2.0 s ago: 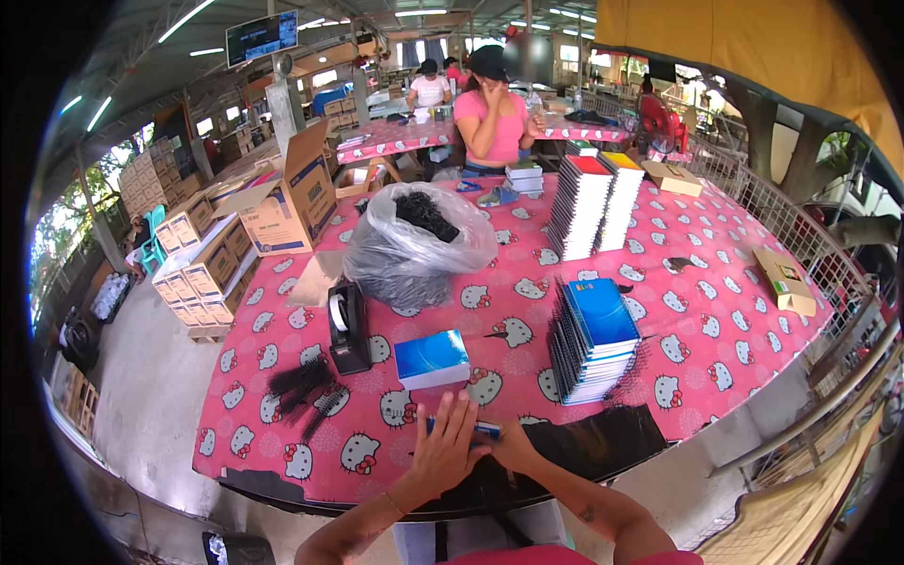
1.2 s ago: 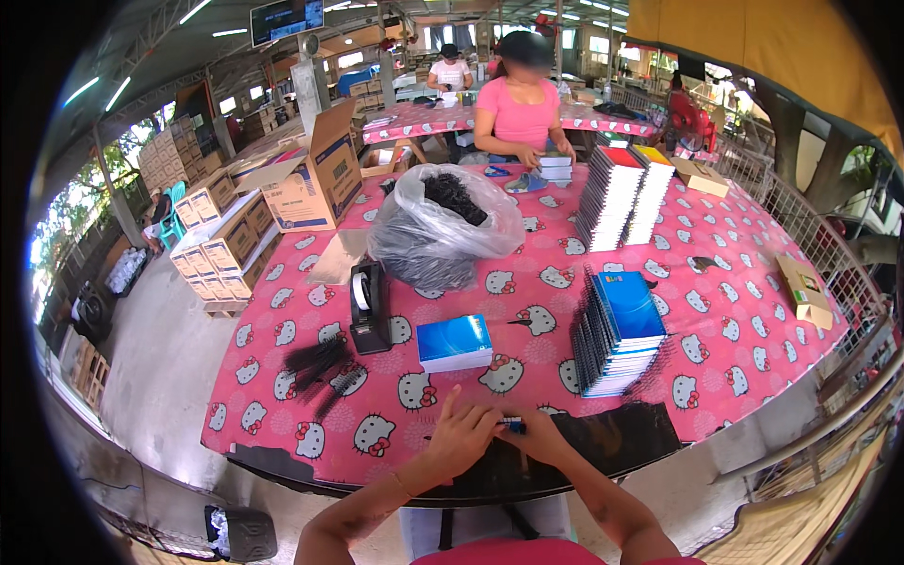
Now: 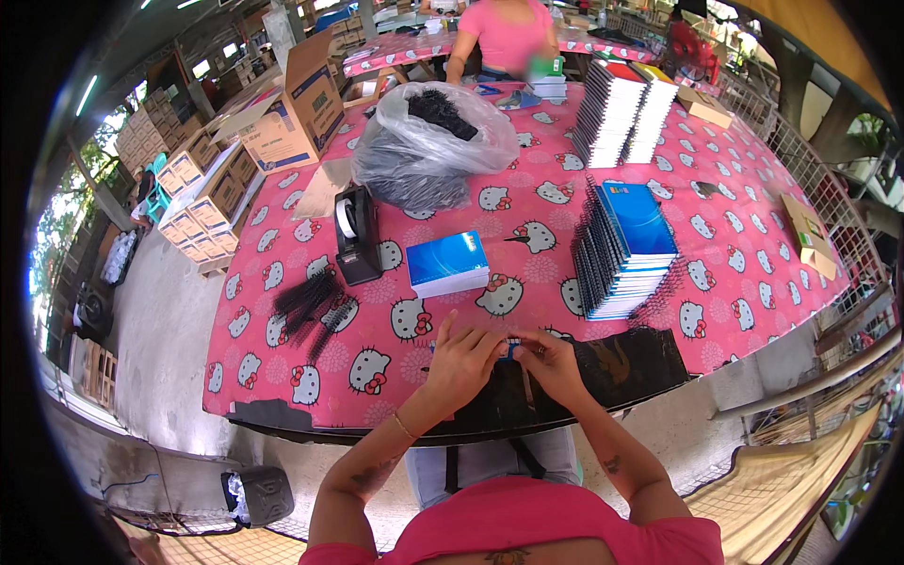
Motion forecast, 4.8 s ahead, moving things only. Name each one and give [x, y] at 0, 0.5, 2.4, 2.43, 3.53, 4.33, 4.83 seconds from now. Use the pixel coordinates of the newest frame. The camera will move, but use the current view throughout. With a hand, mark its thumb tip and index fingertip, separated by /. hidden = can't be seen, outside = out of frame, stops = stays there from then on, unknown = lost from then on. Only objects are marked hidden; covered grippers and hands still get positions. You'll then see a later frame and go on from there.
small blue notebook: [480, 349] [481, 349] [639, 216] stops
small blue notebook: [446, 257] [446, 257] [499, 338] [498, 339] [495, 335] [493, 347] [498, 350]
black spiral binding coil: hidden hidden hidden hidden [424, 334] [438, 324] [451, 334]
left hand: [503, 347]/[502, 335] [500, 346]/[499, 337] [359, 313]/[349, 302] [352, 316]/[343, 305] [437, 330]/[439, 323] [459, 340]/[455, 306] [458, 344]/[462, 324]
right hand: [516, 352]/[512, 334] [521, 342]/[518, 336] [518, 343]/[517, 324] [516, 341]/[514, 323] [506, 342]/[497, 323] [506, 348]/[497, 330] [510, 354]/[500, 336]

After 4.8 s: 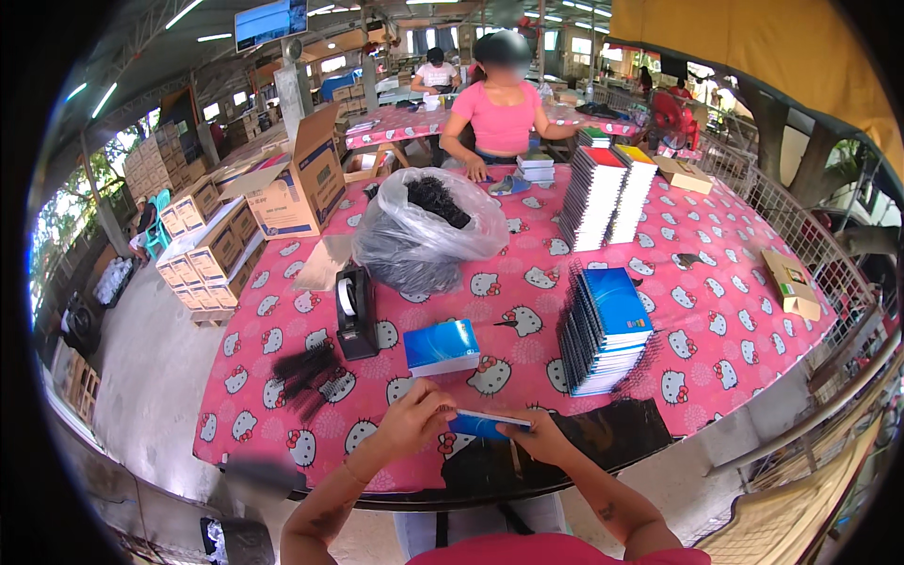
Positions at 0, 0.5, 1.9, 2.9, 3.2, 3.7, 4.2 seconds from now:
small blue notebook: [487, 425] [494, 423] [482, 411] [473, 413] stops
black spiral binding coil: [444, 410] [465, 394] [479, 400] [473, 404] [480, 408] hidden hidden
left hand: [450, 419]/[453, 401] [473, 437]/[455, 397] [505, 459]/[495, 418] [508, 442]/[499, 405] [498, 416]/[498, 404] [496, 419]/[497, 405] [490, 418]/[495, 405]
right hand: [498, 429]/[489, 412] [499, 425]/[492, 407] [492, 417]/[484, 400] [489, 420]/[483, 400] [511, 420]/[506, 401] [514, 417]/[515, 407] [512, 412]/[514, 400]

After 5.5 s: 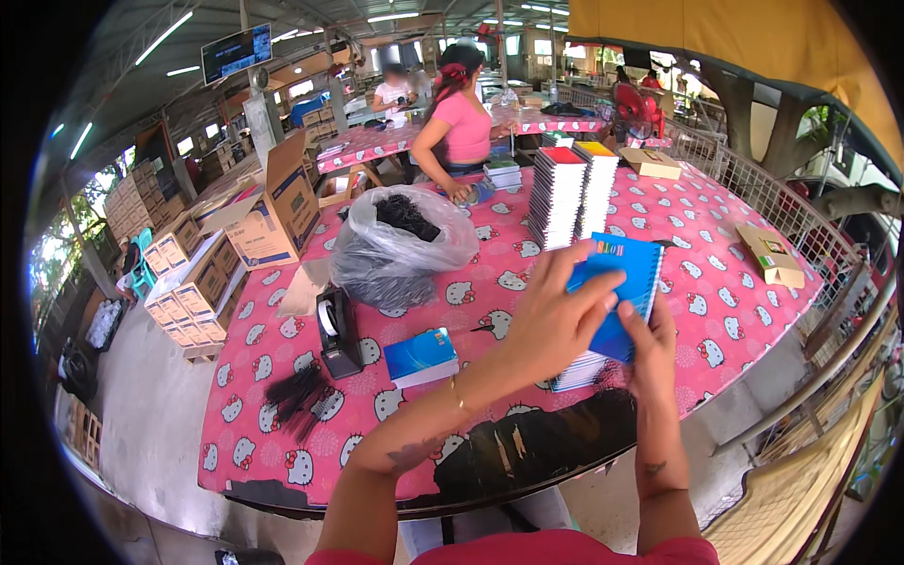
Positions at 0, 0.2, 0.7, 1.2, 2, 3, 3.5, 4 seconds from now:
small blue notebook: [616, 295] [604, 273] [584, 285] stops
small blue notebook: [420, 353] [420, 353] [420, 353] [420, 353] [420, 353] [420, 353] [416, 353] [448, 385]
black spiral binding coil: [653, 294] [640, 270] hidden hidden hidden hidden hidden hidden
left hand: [604, 299]/[612, 268] [582, 263]/[584, 234] [558, 286]/[550, 271] [583, 288]/[552, 262] [566, 261]/[561, 253] [591, 259]/[573, 264] [455, 328]/[449, 318] [437, 398]/[441, 383]
right hand: [624, 304]/[622, 274] [622, 265]/[614, 252] [593, 278]/[598, 253] [595, 279]/[598, 251] [552, 301]/[566, 299] [561, 316]/[576, 302] [546, 344]/[561, 321] [479, 401]/[481, 374]

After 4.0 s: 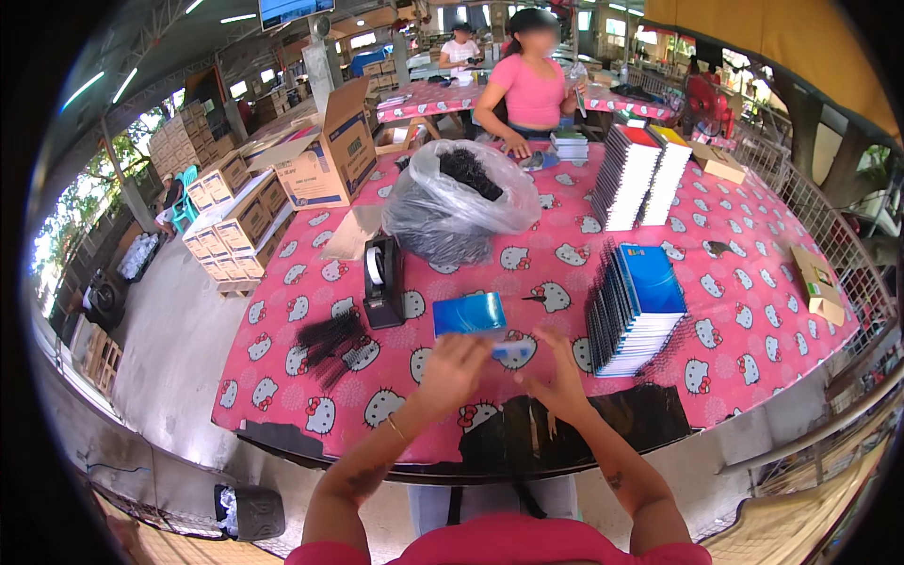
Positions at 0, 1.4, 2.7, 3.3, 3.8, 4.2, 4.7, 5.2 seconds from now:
small blue notebook: [493, 350] [507, 382] [498, 394] [510, 385] [512, 386] [507, 383] [492, 386] [478, 392]
black spiral binding coil: hidden [435, 378] [453, 372] [476, 356] [483, 359] [480, 370] [486, 378] [475, 383]
left hand: [480, 362]/[487, 347] [453, 382]/[454, 371] [477, 383]/[469, 358] [496, 399]/[475, 356] [485, 369]/[486, 348] [476, 374]/[476, 367] [477, 385]/[474, 368] [465, 390]/[464, 377]
right hand: [523, 372]/[530, 345] [516, 388]/[509, 372] [513, 394]/[509, 383] [516, 388]/[513, 375] [520, 387]/[515, 373] [516, 387]/[513, 362] [497, 383]/[496, 373] [484, 387]/[480, 377]

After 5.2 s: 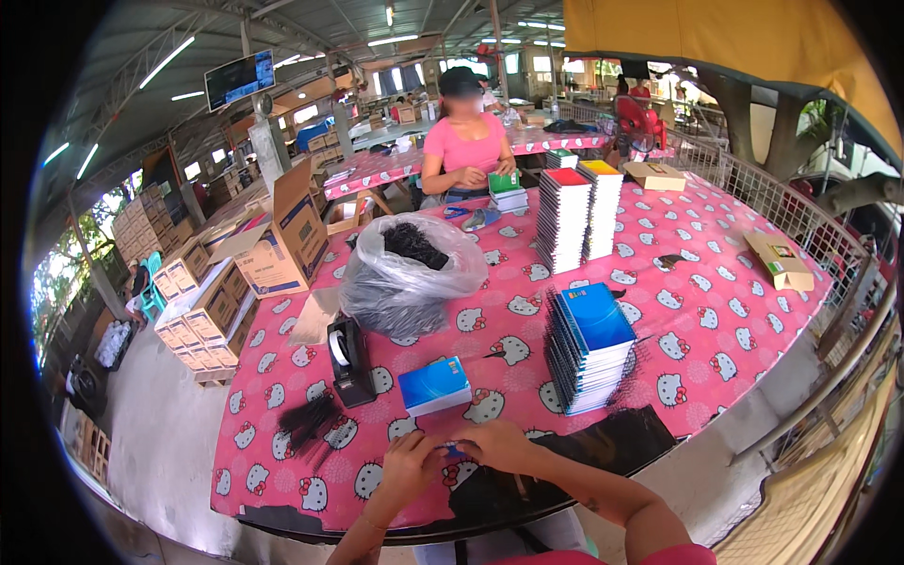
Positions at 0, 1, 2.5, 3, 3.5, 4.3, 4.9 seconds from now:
small blue notebook: [456, 452] [464, 447] [474, 446] [464, 448] [469, 452] stops
black spiral binding coil: [451, 445] [457, 438] [474, 439] [464, 440] [470, 447] hidden hidden
left hand: [443, 453]/[439, 441] [473, 456]/[437, 418] [487, 451]/[485, 435] [498, 467]/[492, 441] [491, 455]/[487, 443] [489, 446]/[491, 435] [486, 452]/[485, 441]
right hand: [460, 447]/[455, 439] [472, 449]/[467, 439] [482, 457]/[474, 443] [483, 453]/[477, 433] [503, 451]/[498, 435] [507, 444]/[500, 433] [500, 442]/[509, 434]

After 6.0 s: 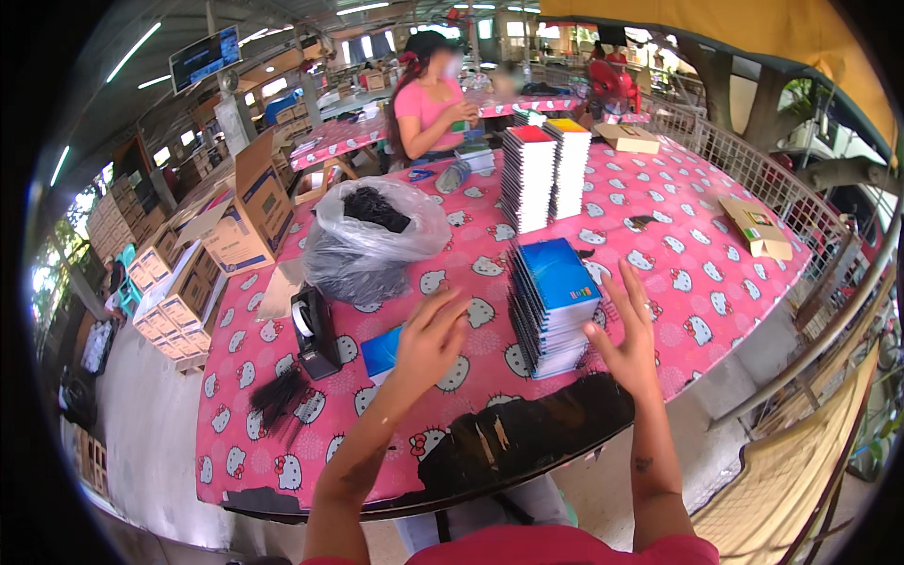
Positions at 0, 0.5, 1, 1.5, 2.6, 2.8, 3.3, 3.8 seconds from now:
small blue notebook: [391, 350] [413, 372] [450, 418] [441, 416] [447, 411] [446, 411] [447, 414] [446, 419]
black spiral binding coil: hidden hidden hidden [294, 417] [384, 418] [383, 414] [388, 407] [401, 401]
left hand: [461, 324]/[466, 305] [409, 390]/[415, 370] [349, 415]/[328, 394] [319, 410]/[315, 405] [399, 419]/[397, 408] [392, 412]/[393, 404] [402, 408]/[398, 399] [432, 422]/[398, 387]
right hand: [589, 325]/[610, 274] [474, 393]/[472, 362] [469, 421]/[468, 402] [455, 421]/[446, 406] [463, 415]/[454, 400] [463, 415]/[453, 401] [461, 417]/[453, 404] [453, 416]/[447, 402]

